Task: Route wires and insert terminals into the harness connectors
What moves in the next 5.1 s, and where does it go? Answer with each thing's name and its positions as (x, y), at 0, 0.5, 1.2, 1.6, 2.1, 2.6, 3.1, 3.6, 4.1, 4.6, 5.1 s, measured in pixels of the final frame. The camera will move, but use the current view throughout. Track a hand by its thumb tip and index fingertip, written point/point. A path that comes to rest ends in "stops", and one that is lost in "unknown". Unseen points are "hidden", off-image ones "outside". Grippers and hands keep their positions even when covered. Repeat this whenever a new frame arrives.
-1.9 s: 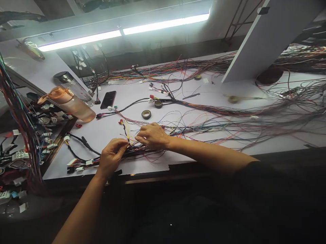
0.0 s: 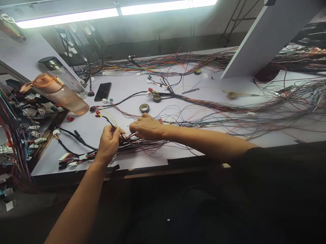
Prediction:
left hand: (122, 127)/(119, 130) (125, 128)/(121, 131) (131, 137)/(122, 129) (136, 139)/(127, 131) (133, 137)/(122, 130) stops
right hand: (136, 135)/(134, 133) (137, 139)/(137, 137) (139, 131)/(138, 130) (138, 135)/(136, 132) (139, 136)/(140, 138) (138, 141)/(138, 140) (136, 132)/(136, 134) (144, 113)/(141, 113) (152, 111)/(149, 110) (152, 119)/(147, 114) (160, 142)/(162, 139)

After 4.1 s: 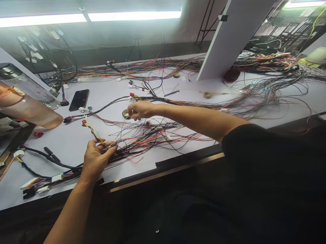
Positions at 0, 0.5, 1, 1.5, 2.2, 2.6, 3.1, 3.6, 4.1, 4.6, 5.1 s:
multicolored wire harness with yellow branch: (134, 144) (134, 146) (135, 146) (135, 146) (132, 147) (132, 148) (132, 149) (132, 148) (134, 149) (136, 147) (134, 155)
right hand: (135, 117)/(132, 116) (136, 125)/(130, 120) (146, 147)/(149, 143) (149, 147)/(139, 136) (139, 150)/(135, 152) (127, 159)/(131, 159) (130, 157)/(131, 160) (131, 155)/(125, 153) (134, 159)/(135, 159) (135, 166)/(134, 166) (125, 175)/(126, 179)

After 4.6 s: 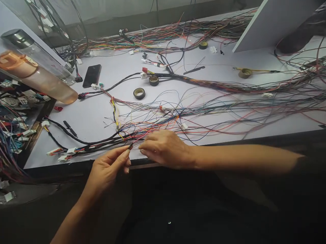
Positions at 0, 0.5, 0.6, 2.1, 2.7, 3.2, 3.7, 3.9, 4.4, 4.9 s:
multicolored wire harness with yellow branch: (145, 131) (141, 139) (140, 136) (145, 130) (144, 135) (140, 136) stops
flat dark cutter blade: (194, 70) (194, 70) (194, 70) hidden (216, 70) (126, 148) hidden hidden hidden hidden
left hand: (129, 153)/(130, 149) (130, 164)/(129, 158) (129, 165)/(129, 159) (121, 156)/(124, 152) (121, 162)/(124, 155) (119, 165)/(123, 157) (120, 163)/(126, 158) (121, 163)/(126, 158) (119, 164)/(126, 158) (118, 164)/(125, 158)
right hand: (142, 151)/(141, 151) (130, 159)/(132, 162) (129, 158)/(132, 161) unknown

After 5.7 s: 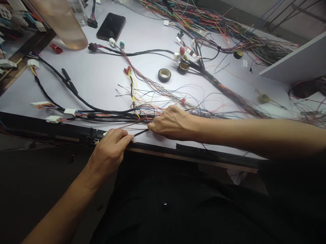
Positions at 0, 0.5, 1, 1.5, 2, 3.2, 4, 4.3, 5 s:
multicolored wire harness with yellow branch: (158, 118) (159, 120) (161, 118) (161, 118) (161, 117) (165, 117) (165, 119) (164, 120) (163, 120)
flat dark cutter blade: hidden (197, 72) (220, 79) (236, 83) stops
left hand: (126, 141)/(135, 137) (129, 140)/(135, 135) (141, 144)/(140, 141) (143, 145)/(142, 141) (149, 146)/(143, 138) (151, 141)/(150, 139) (150, 131)/(146, 138) (144, 132)/(142, 136) (147, 130)/(142, 138)
right hand: (160, 122)/(159, 128) (202, 77)/(197, 80) (219, 88)/(215, 89) (149, 130)/(151, 137) (151, 134)/(151, 141) (151, 134)/(151, 141) (149, 141)/(153, 147) stops

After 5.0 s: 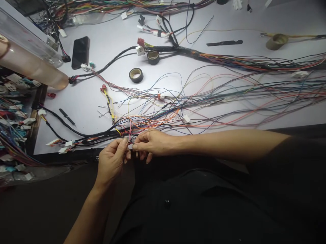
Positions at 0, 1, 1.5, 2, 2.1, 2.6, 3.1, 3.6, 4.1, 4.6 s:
left hand: (128, 140)/(129, 147) (86, 139)/(88, 140) (136, 156)/(130, 154) (133, 154)/(126, 153) (133, 153)/(127, 153) (131, 149)/(120, 149) (133, 150)/(121, 145) (136, 148)/(124, 142) (132, 149)/(120, 139) (130, 155)/(129, 145)
right hand: (132, 149)/(136, 154) (133, 149)/(137, 153) (136, 149)/(145, 155) (129, 143)/(133, 141) (129, 143)/(131, 142) (135, 144)/(137, 143) (134, 148)/(135, 146) (138, 146)/(138, 147) (134, 141)/(129, 141) (134, 139)/(135, 141)

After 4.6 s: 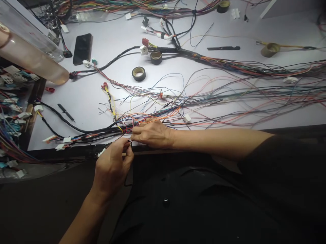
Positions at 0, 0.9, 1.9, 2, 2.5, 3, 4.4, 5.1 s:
multicolored wire harness with yellow branch: (144, 122) (144, 125) (141, 127) (142, 127) (143, 128) (143, 127) (141, 126) (139, 126)
left hand: (131, 151)/(130, 141) (132, 154)/(117, 146) (132, 147)/(123, 140) (132, 148)/(123, 140) (129, 149)/(121, 142) (125, 148)/(120, 142) (124, 144)/(117, 138) (123, 142)/(118, 135)
right hand: (136, 136)/(136, 138) (126, 143)/(130, 143) (133, 149)/(134, 148) (134, 151)/(135, 149) (137, 156)/(136, 152) (128, 145)/(126, 140) (126, 141)/(128, 133) (140, 143)/(146, 146)

